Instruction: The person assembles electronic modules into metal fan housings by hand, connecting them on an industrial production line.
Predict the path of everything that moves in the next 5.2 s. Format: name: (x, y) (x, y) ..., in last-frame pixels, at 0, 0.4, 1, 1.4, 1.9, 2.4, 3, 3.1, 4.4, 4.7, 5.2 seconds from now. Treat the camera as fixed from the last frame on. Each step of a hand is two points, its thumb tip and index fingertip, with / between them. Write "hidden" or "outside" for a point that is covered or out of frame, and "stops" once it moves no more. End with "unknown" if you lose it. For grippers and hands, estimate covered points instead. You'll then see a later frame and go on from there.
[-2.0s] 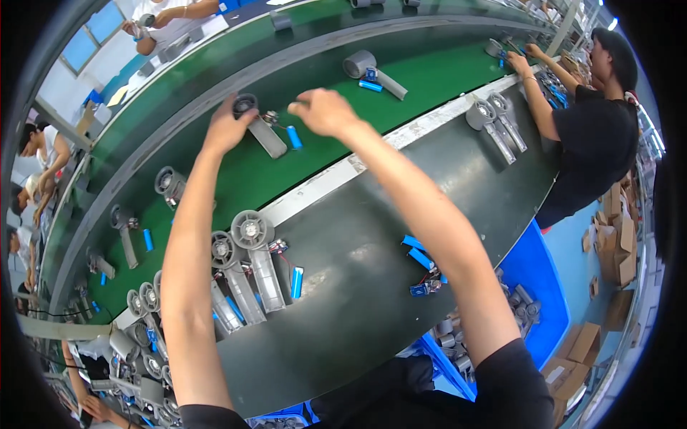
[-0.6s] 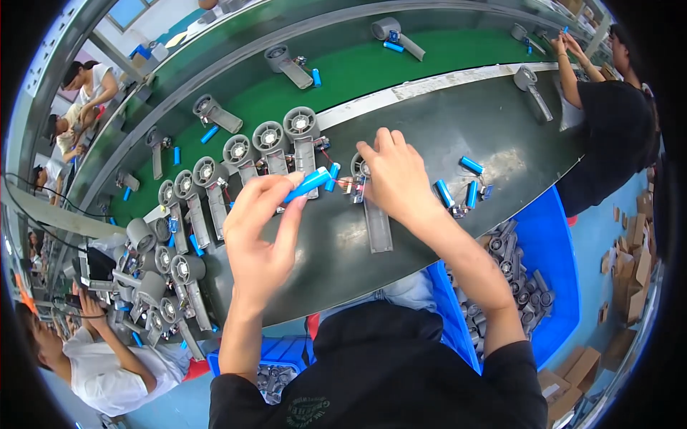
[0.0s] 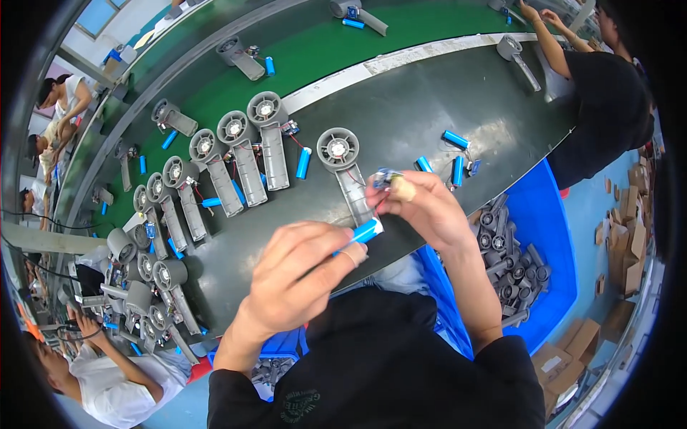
blue battery wired to circuit board: (368, 220) (426, 205) (385, 187) (378, 184) (371, 174) (370, 174) (370, 175) (370, 175) (367, 176) (367, 177) (374, 183)
left hand: (338, 257)/(358, 249) (355, 207)/(364, 189) (355, 183)/(358, 172) (355, 186)/(358, 176) (358, 184)/(361, 172) (353, 183)/(358, 170) (354, 188)/(360, 175) (354, 188)/(360, 175) (350, 184)/(357, 172) (350, 186)/(356, 174) (354, 187)/(361, 166)
right hand: (395, 183)/(371, 190) (422, 187)/(405, 183) (376, 188)/(371, 171) (372, 188)/(369, 162) (370, 189)/(369, 164) (369, 190)/(368, 167) (369, 189)/(367, 168) (369, 189)/(367, 168) (368, 192)/(365, 170) (365, 193)/(365, 171) (371, 195)/(370, 174)

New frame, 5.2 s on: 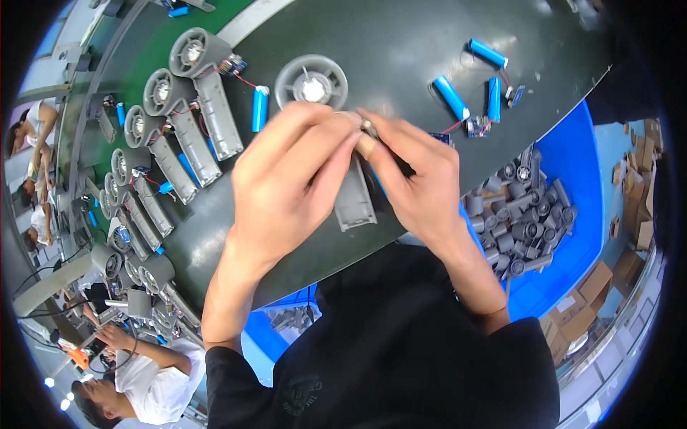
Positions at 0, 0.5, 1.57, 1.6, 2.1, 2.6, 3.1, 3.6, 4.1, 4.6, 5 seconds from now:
gray fan housing: (326, 131) (319, 110) outside outside (121, 37) stops
gray fan housing: hidden hidden outside outside (395, 75) (292, 186) (284, 170) (305, 144) (307, 147) (314, 142) (322, 138)
blue battery wired to circuit board: (368, 129) (372, 109) (157, 34) stops
blue battery wired to circuit board: (450, 104) (450, 104) (450, 104) (450, 104) (450, 104) (450, 104) (450, 104) (450, 104) (450, 104) (418, 127) (379, 131)
left hand: (336, 138)/(340, 107) (322, 103)/(260, 9) outside outside (390, 83)/(331, 3) (302, 133)/(298, 89) (296, 148)/(303, 127) (336, 136)/(346, 109) (342, 129)/(342, 121) (344, 131)/(345, 122) (349, 129)/(347, 117)
right hand: (367, 142)/(361, 110) (377, 127)/(369, 82) outside outside (424, 113)/(427, 69) (482, 117)/(457, 91) (344, 167)/(355, 152) (358, 132)/(360, 119) (445, 122)/(429, 91) (420, 145)/(415, 115) (374, 132)/(365, 107)

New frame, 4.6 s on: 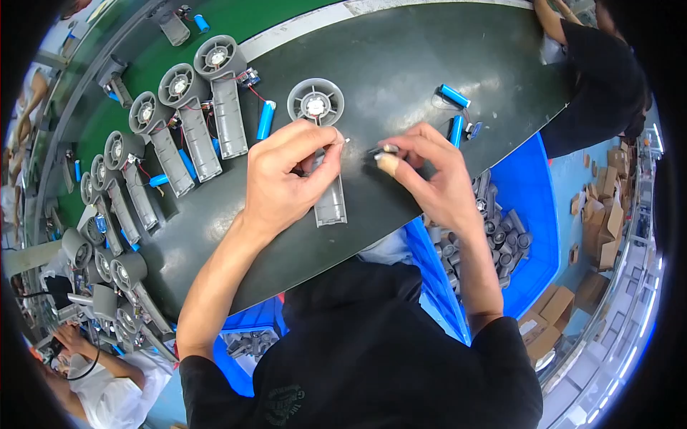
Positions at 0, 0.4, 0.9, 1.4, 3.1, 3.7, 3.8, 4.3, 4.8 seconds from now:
gray fan housing: (322, 146) (324, 147) (326, 148) (328, 151) (332, 155) stops
blue battery wired to circuit board: (389, 154) (357, 154) (359, 153) (359, 154) (367, 156) (366, 155) (367, 154) (360, 148) (370, 151)
left hand: (332, 150)/(335, 142) (338, 148)/(339, 137) (342, 147)/(346, 138) (341, 149)/(348, 138) (340, 152)/(346, 138) (343, 154)/(346, 137) (345, 153)/(347, 139) (345, 153)/(349, 137) (348, 153)/(353, 138)
right hand: (391, 167)/(388, 143) (356, 154)/(349, 134) (358, 158)/(355, 132) (359, 158)/(356, 136) (362, 160)/(357, 138) (360, 162)/(356, 135) (359, 163)/(358, 134) (361, 162)/(359, 138) (366, 159)/(364, 134)

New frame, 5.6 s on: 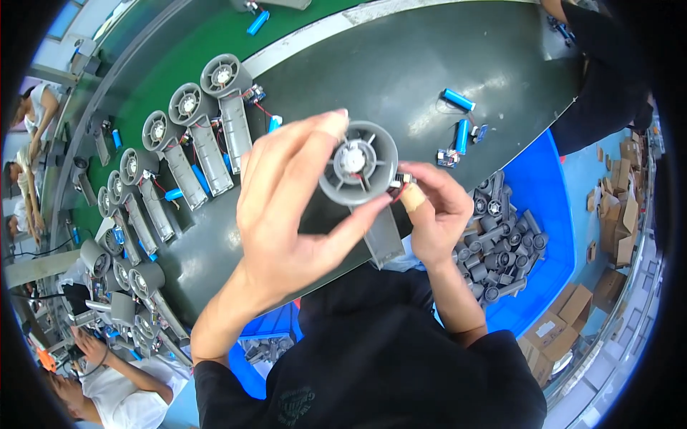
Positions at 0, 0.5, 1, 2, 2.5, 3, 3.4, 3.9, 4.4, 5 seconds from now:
gray fan housing: (365, 191) (382, 245) (340, 18) outside stops
gray fan housing: hidden hidden hidden hidden hidden hidden (487, 210) (482, 209) (327, 138) (352, 141)
gray fan housing: hidden hidden hidden hidden hidden hidden hidden hidden (466, 209) (403, 115)
blue battery wired to circuit board: (401, 182) (432, 242) (364, 1) outside stops
left hand: (366, 195)/(341, 119) (379, 249)/(354, 175) outside outside (436, 181)/(438, 148) (457, 158)/(467, 127) (479, 209)/(480, 184) (465, 251)/(444, 176) (340, 171)/(292, 130) (335, 161)/(330, 151)
right hand: (398, 190)/(395, 165) (416, 235)/(418, 211) (373, 5)/(369, 6) (537, 74)/(529, 67) (454, 198)/(464, 201) (444, 203)/(459, 205) (473, 216)/(479, 212) (507, 205)/(504, 204) (455, 215)/(459, 218) (404, 152)/(421, 143)

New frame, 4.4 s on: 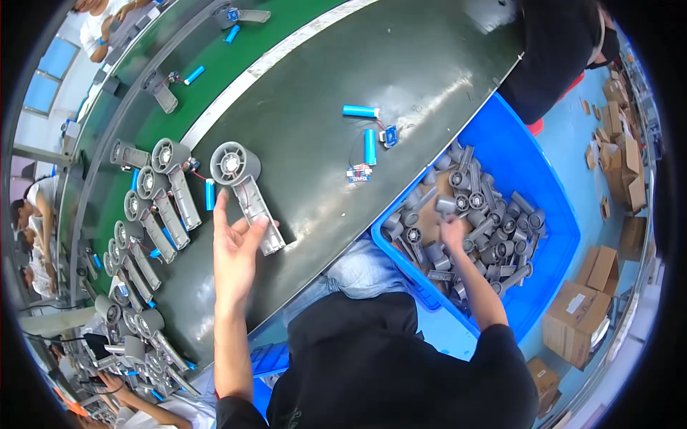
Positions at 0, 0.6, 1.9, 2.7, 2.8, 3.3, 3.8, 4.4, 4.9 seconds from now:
gray fan housing: (246, 193) (246, 195) (229, 202) (229, 202) (240, 207) (249, 208) (245, 216) (243, 222) (243, 221)
gray fan housing: (448, 211) (305, 153) (282, 173) stops
blue battery wired to circuit board: (367, 153) (367, 153) (325, 210) (336, 236) (328, 221) (305, 194) (304, 188) (308, 185) (316, 199)
left hand: (260, 217)/(227, 191) (247, 211)/(243, 205) (307, 231)/(303, 206) (257, 227)/(250, 208) (263, 219)/(256, 200) (258, 202)/(252, 185) (264, 203)/(250, 188) (266, 209)/(259, 198) (266, 209)/(258, 201)
right hand: (438, 220)/(445, 221) (311, 186)/(323, 173) (337, 230)/(327, 208) (329, 231)/(318, 227) (323, 227)/(316, 216) (293, 206)/(290, 182) (272, 197)/(271, 190) (281, 194)/(277, 195) (305, 205)/(299, 173)

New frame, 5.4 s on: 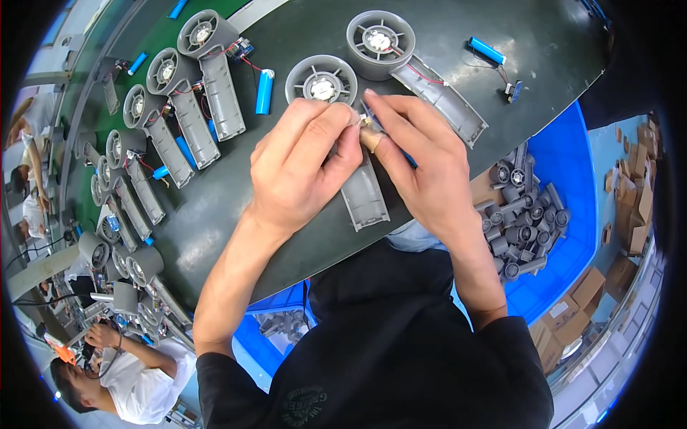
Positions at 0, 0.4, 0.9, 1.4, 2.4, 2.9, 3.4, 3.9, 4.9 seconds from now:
gray fan housing: (338, 134) (336, 130) (332, 128) (331, 126) (335, 126) (335, 127) (341, 136) (324, 115) outside
blue battery wired to circuit board: (376, 128) (373, 117) (372, 116) (370, 114) (370, 118) (365, 123) (368, 126) (405, 133) outside
left hand: (348, 128)/(349, 115) (349, 124)/(350, 111) (348, 124)/(350, 110) (348, 122)/(347, 108) (348, 127)/(351, 108) (346, 130)/(350, 111) (333, 121)/(318, 56) (343, 132)/outside outside
right hand: (375, 137)/(368, 93) (369, 133)/(363, 92) (367, 133)/(363, 94) (370, 132)/(364, 92) (365, 131)/(360, 96) (363, 135)/(358, 102) (372, 139)/(365, 106) (383, 153)/(387, 98) outside

